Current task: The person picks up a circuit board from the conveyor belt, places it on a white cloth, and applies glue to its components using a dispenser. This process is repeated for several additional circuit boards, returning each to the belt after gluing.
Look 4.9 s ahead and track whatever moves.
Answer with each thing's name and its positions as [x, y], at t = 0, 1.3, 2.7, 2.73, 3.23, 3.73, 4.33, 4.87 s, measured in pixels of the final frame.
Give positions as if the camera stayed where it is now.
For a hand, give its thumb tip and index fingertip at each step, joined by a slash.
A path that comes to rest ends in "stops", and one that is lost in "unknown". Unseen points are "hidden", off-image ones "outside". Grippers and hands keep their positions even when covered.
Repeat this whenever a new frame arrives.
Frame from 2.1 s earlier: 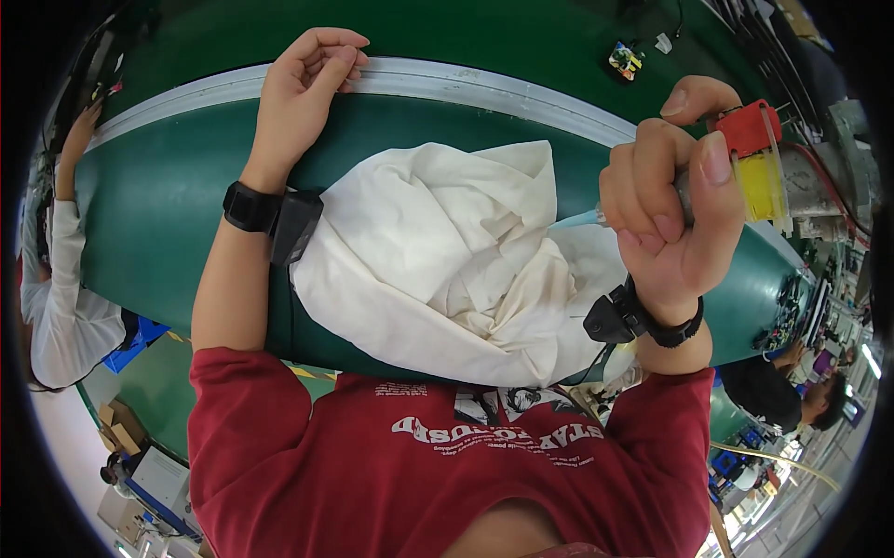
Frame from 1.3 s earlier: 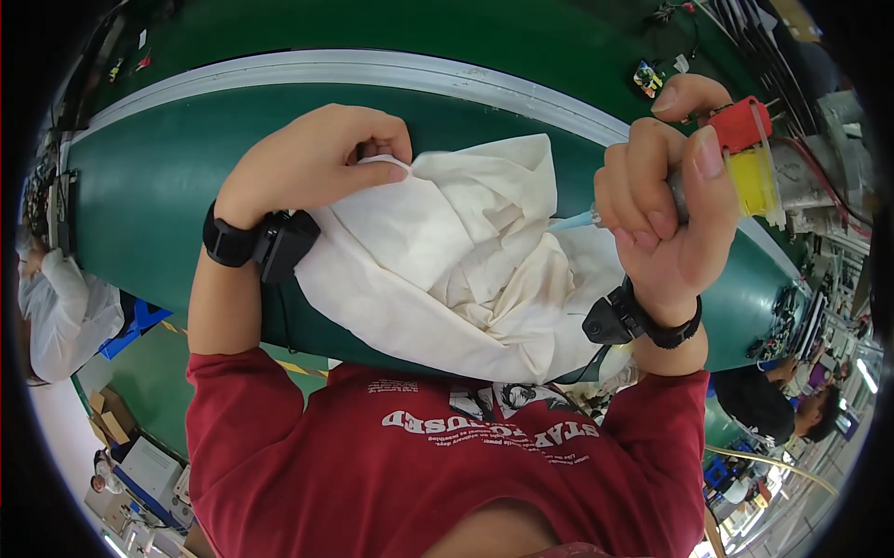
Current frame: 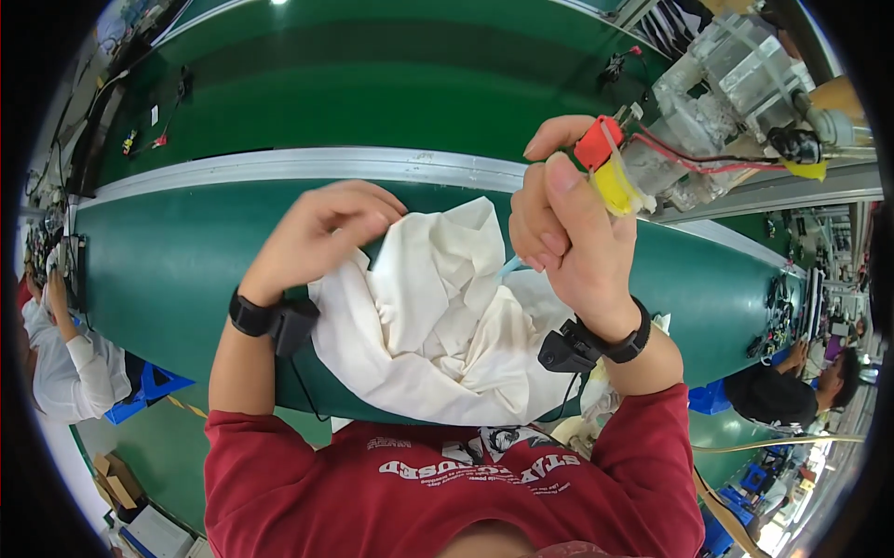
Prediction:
glue dispenser with blue nozzle: [610, 187] [625, 201] [617, 207] stops
left hand: [376, 215]/[388, 220] [340, 169]/[345, 166] stops
right hand: [551, 159]/[538, 154] [587, 167]/[566, 163] [583, 178]/[559, 170] [583, 178]/[559, 170] [578, 182]/[555, 173] stops

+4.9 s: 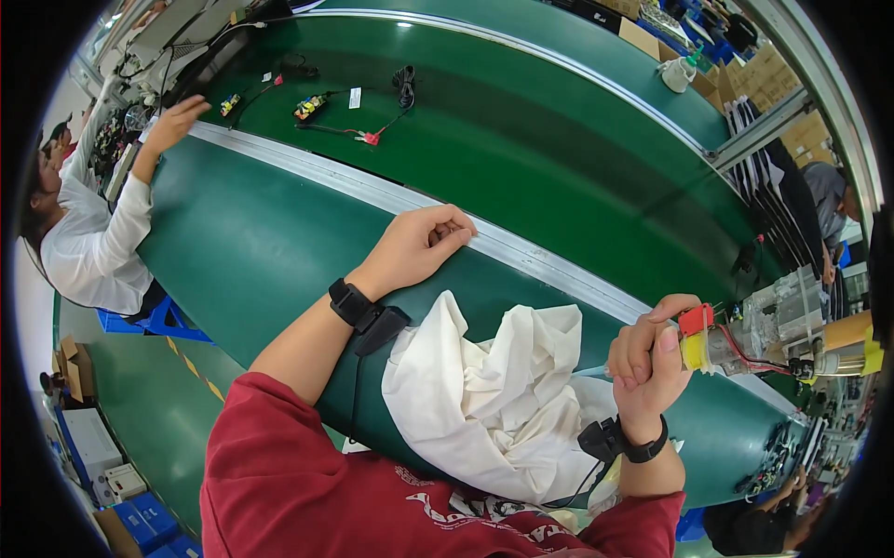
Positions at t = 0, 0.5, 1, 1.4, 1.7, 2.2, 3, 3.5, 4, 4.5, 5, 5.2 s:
glue dispenser with blue nozzle: [690, 352] [690, 351] [690, 351] [689, 351] [688, 351] [688, 352] [684, 350] [679, 348] [712, 337] [679, 323] [647, 322] [636, 321]
circuit board in black case with cable: [310, 106] [310, 106] [310, 106] [310, 106] [310, 106] [310, 106] [310, 106] [410, 132] [613, 330] [569, 346] [560, 353] [559, 356]
left hand: [466, 235]/[468, 233] [464, 236]/[466, 234] [468, 234]/[472, 233] [467, 235]/[471, 233] [466, 235]/[471, 232] [466, 236]/[469, 233] [413, 146]/[413, 138] [402, 130]/[395, 119] [582, 318]/[587, 309] [571, 355]/[578, 349] [573, 364]/[577, 357] [573, 369]/[577, 361]

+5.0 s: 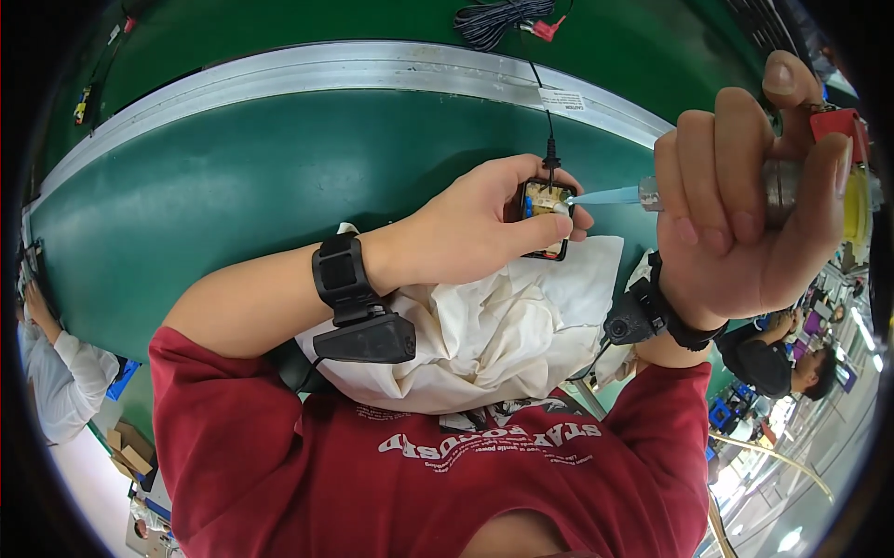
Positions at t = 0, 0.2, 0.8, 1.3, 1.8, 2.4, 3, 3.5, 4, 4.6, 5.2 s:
glue dispenser with blue nozzle: [779, 193] [758, 188] [752, 180] [786, 198] [766, 256] [777, 260] [731, 297] [738, 296] [775, 278] [828, 349] [800, 337]
circuit board in black case with cable: [546, 218] [546, 222] [556, 228] [552, 227] [543, 215] [543, 215] [550, 221] [553, 221] [549, 222] [677, 95] outside
left hand: [572, 218]/[574, 198] [574, 228]/[576, 204] [585, 236]/[588, 211] [573, 236]/[584, 204] [569, 209]/[581, 191] [571, 209]/[578, 193] [579, 232]/[573, 202] [580, 236]/[575, 201] [580, 223]/[578, 197] [713, 96]/[692, 90] outside
right hand: [858, 169]/[745, 39] [840, 157]/[735, 47] [809, 125]/[758, 82] [838, 146]/[774, 52] [837, 229]/[786, 184] [832, 186]/[777, 160] [839, 268]/[760, 207] [824, 279]/[755, 217] [862, 254]/[781, 106] [858, 289]/[772, 109] [804, 299]/[732, 142]

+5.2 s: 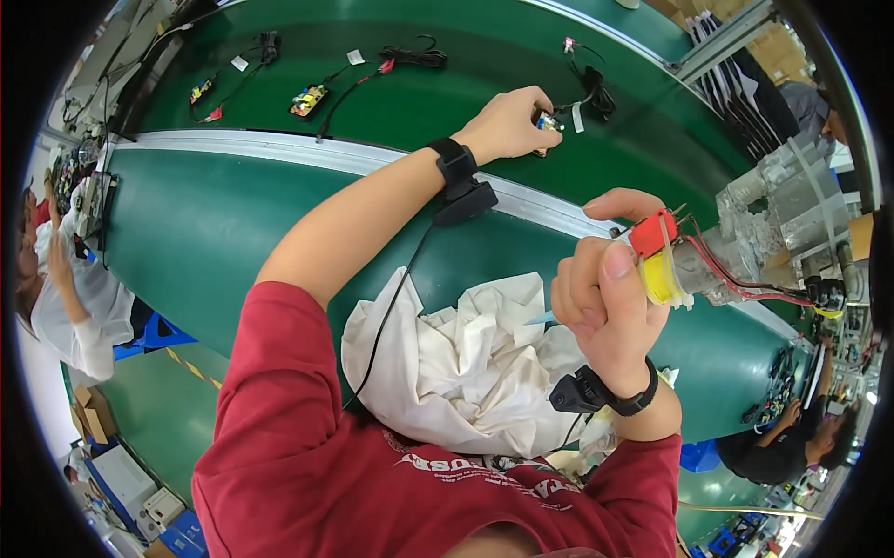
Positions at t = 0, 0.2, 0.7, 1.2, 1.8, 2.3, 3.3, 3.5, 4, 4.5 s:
glue dispenser with blue nozzle: [654, 278] [654, 269] [649, 261] [668, 247] [665, 216] [626, 224] [663, 237] [643, 240] [629, 240] [623, 241]
circuit board in black case with cable: [546, 126] [536, 127] [572, 148] stops
circuit board in black case with cable: [309, 100] [309, 100] [327, 101] [448, 150] [544, 304] [545, 310] [541, 298] [538, 291] stops
left hand: [561, 136]/[547, 115] [542, 125]/[518, 93] [324, 100]/[312, 94] [452, 144]/[466, 151] [558, 306]/[562, 293] [556, 315]/[565, 297] [552, 299]/[564, 283] [550, 287]/[564, 272] stops
right hand: [621, 242]/[594, 204] [620, 232]/[593, 199] [609, 223]/[585, 199] [634, 203]/[605, 184] [720, 175]/[630, 146] [670, 175]/[613, 173] [712, 187]/[628, 133] [701, 191]/[624, 144] [677, 191]/[632, 193] [683, 205]/[611, 160]

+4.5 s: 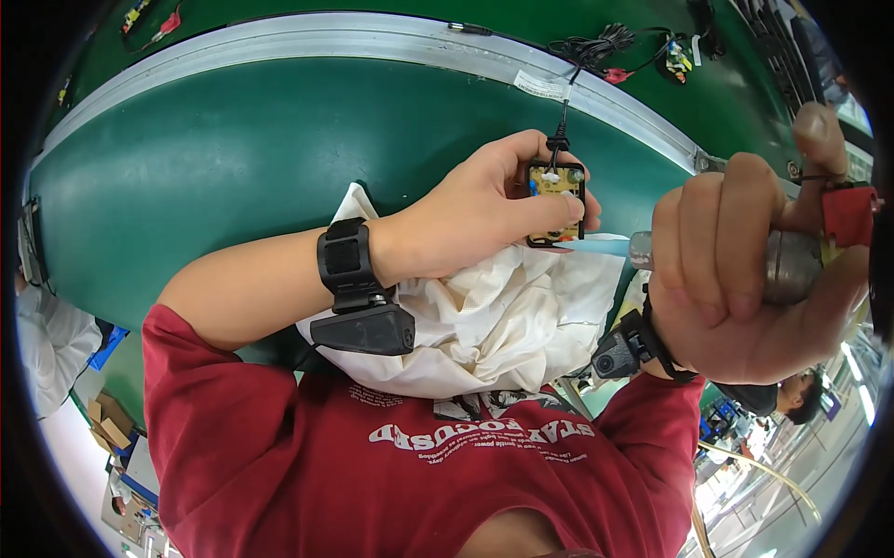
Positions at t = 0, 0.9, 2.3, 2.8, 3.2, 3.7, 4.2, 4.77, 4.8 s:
glue dispenser with blue nozzle: [786, 265] [754, 294] [808, 296] [804, 319] [798, 306] [801, 291] [803, 276] [832, 261] [825, 262]
circuit board in black case with cable: [555, 204] [559, 215] [563, 212] [770, 84] outside outside stops
circuit board in black case with cable: [136, 15] [136, 15] [136, 15] [136, 15] [136, 15] outside outside [545, 219] [541, 223]
left hand: [585, 206]/[583, 179] [589, 226]/[573, 183] [584, 203]/[583, 187] [724, 63]/[704, 59] outside outside outside [555, 220]/[565, 186] [553, 229]/[563, 194]

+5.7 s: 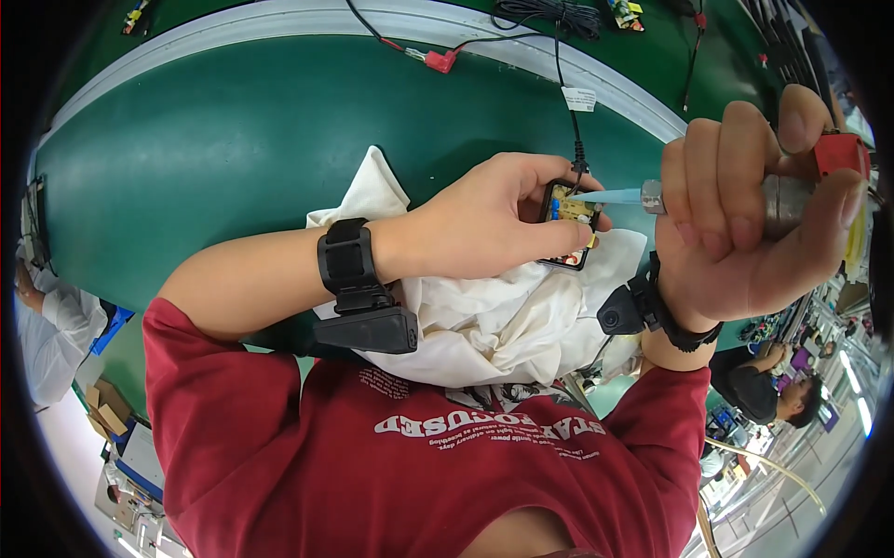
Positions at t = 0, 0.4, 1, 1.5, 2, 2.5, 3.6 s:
glue dispenser with blue nozzle: [785, 205] [786, 207] [799, 264] [792, 261] [800, 253] [765, 274] [802, 272]
circuit board in black case with cable: [570, 223] [566, 223] [559, 209] stops
left hand: [585, 238]/[605, 200] [582, 240]/[600, 193] [582, 211]/[595, 188] [579, 209]/[600, 178] [587, 207]/[596, 184] [594, 212]/[585, 191] [589, 213]/[587, 186]

